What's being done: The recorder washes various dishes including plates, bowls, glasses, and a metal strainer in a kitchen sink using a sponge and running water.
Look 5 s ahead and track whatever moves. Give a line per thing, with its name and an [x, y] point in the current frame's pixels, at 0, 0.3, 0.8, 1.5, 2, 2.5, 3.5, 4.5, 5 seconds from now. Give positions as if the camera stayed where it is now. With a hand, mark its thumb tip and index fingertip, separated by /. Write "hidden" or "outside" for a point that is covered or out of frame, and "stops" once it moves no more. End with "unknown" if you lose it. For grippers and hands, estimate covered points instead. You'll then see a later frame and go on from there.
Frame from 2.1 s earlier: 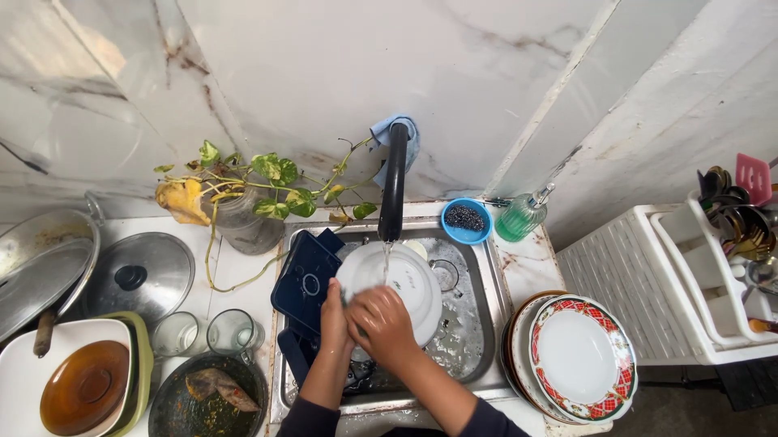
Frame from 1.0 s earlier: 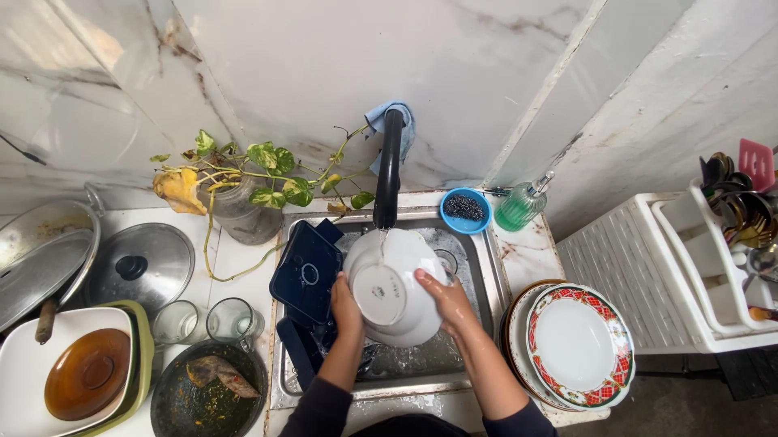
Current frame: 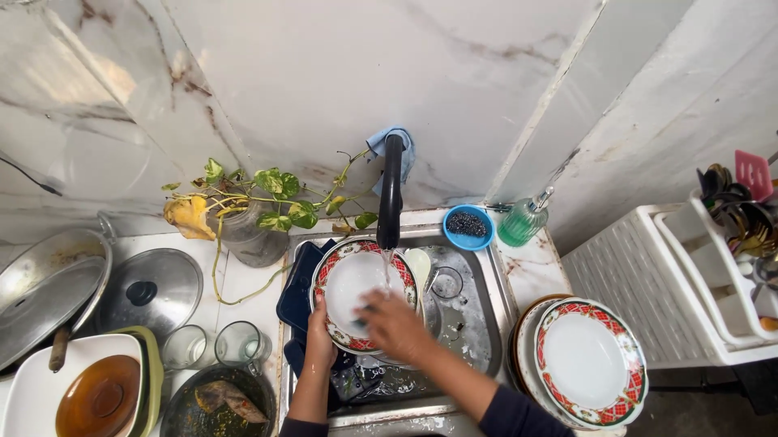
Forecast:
white bowl with red patterned rim: [363, 295] [386, 293] [397, 293] [390, 313] [396, 313] [424, 295] [430, 277] [586, 348] [598, 353]
dark green scouring pad: [363, 316] [351, 315] [350, 319] [349, 325] [412, 348] [461, 367] [434, 309] hidden hidden
left hand: [320, 297]/[345, 294] [338, 294]/[359, 288] [349, 293]/[357, 292] [332, 295]/[356, 292] [341, 290]/[363, 290] [432, 297]/[420, 289] [410, 261]/[413, 265] [567, 384]/[562, 384] [577, 421]/[566, 385]
right hand: [367, 323]/[353, 302] [350, 323]/[348, 293] [428, 275]/[426, 276] [354, 326]/[354, 316] [357, 315]/[353, 302] [461, 342]/[458, 351] [438, 311]/[445, 302] [429, 346]/[430, 325] [413, 354]/[409, 347]

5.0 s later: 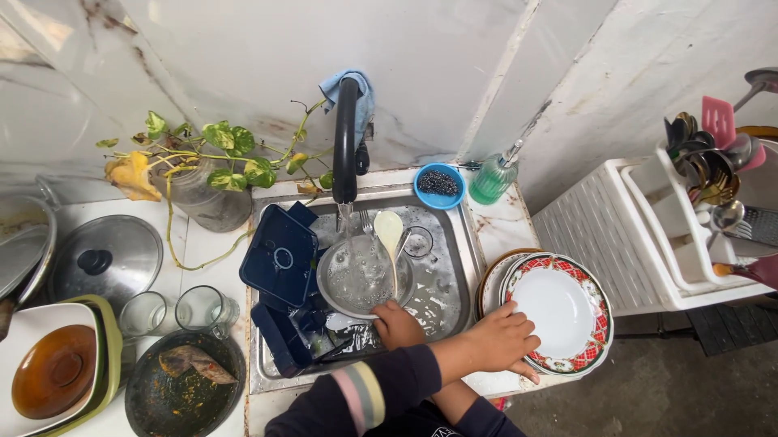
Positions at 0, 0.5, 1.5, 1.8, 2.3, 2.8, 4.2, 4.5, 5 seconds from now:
dark green scouring pad: hidden hidden [387, 331] [393, 318] [410, 311] [381, 306] [348, 259] [305, 326] [313, 320]
round metal strainer: [365, 277] [352, 264] [341, 286] [335, 279] [344, 265] [312, 256] [305, 275] [297, 280] [299, 271]
left hand: [532, 378]/[523, 345] [356, 298]/[359, 294] [320, 318]/[326, 311] [293, 305]/[301, 298] [306, 282]/[318, 273] [315, 280]/[328, 269] [313, 317]/[319, 295] [305, 316]/[308, 294] [305, 320]/[316, 299]
right hand: [376, 321]/[372, 314] [380, 303]/[380, 296] [384, 303]/[377, 304] [399, 290]/[391, 301] [419, 283]/[413, 290] [371, 313]/[366, 293] [335, 228]/[333, 236] [309, 304]/[301, 294] [328, 300]/[324, 289]

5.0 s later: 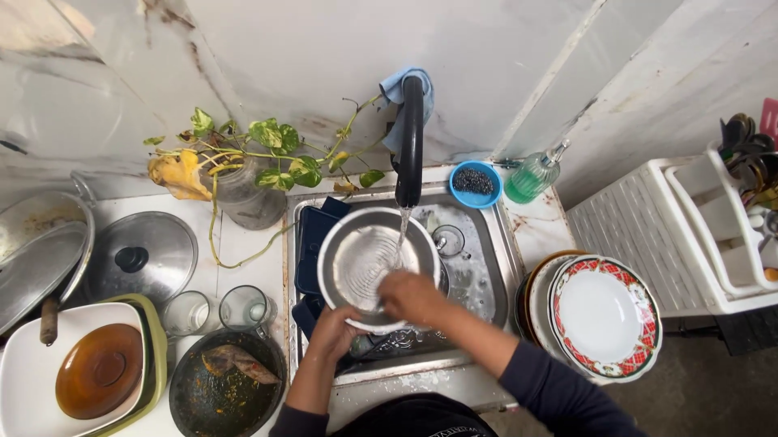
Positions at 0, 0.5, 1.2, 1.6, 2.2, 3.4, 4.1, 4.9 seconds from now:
dark green scouring pad: [373, 316] [382, 310] [444, 239] [413, 271] [423, 266] [555, 123] [382, 310] hidden
round metal strainer: [378, 268] [382, 274] [371, 273] [367, 266] [439, 242] [470, 216] [380, 269] [387, 275]
left hand: [358, 315]/[365, 294] [348, 304]/[354, 305] [324, 263]/[341, 267] [322, 259]/[341, 254] [414, 247]/[430, 252] [462, 239]/[441, 215] [370, 308]/[349, 274] [355, 306]/[352, 276]
right hand: [384, 296]/[378, 285] [389, 340]/[376, 318] [426, 240]/[440, 236] [410, 271]/[415, 259] [413, 281]/[420, 259] [541, 118]/[550, 118] [385, 283]/[377, 277] [388, 348]/[380, 315]

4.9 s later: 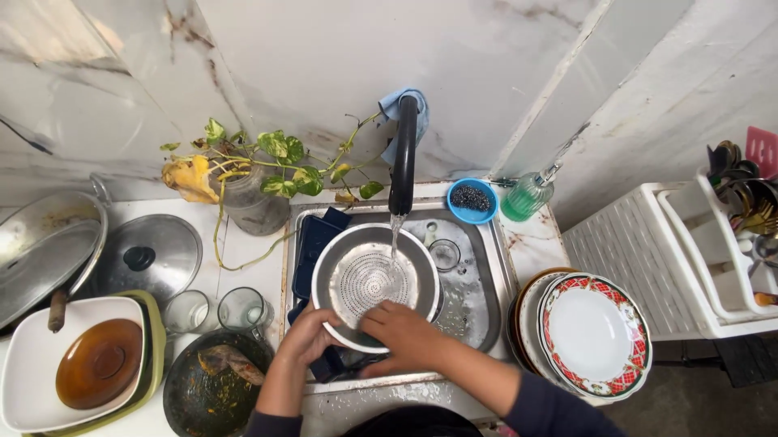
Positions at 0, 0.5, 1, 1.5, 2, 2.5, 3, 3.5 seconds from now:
dark green scouring pad: hidden hidden [388, 298] [417, 322] [441, 341] hidden hidden hidden
round metal strainer: [376, 286] [390, 272] [395, 286] [544, 297] [601, 320] [603, 336] stops
navy lid with ring mark: [311, 255] [311, 255] [311, 255] [311, 255] [311, 255] [311, 255] [311, 255] [340, 263]
navy plastic container: [304, 325] [304, 325] [304, 325] [304, 325] [304, 325] [304, 325] [321, 320] [305, 314]
small steel pot: [405, 284] [405, 284] [405, 284] [405, 284] [405, 284] [406, 289] [414, 298] [415, 306]
left hand: [340, 315]/[340, 286] [335, 273]/[357, 270] [361, 268]/[371, 270] [553, 362]/[553, 358] [584, 368]/[594, 368] [368, 295]/[352, 270] [331, 344]/[294, 317] [291, 342]/[256, 314]
right hand: [365, 358]/[360, 325] [439, 249]/[429, 256] [379, 281]/[388, 284] [427, 323]/[433, 323] [429, 332]/[432, 331] [424, 332]/[415, 317] [384, 329]/[385, 304] [345, 300]/[352, 288]

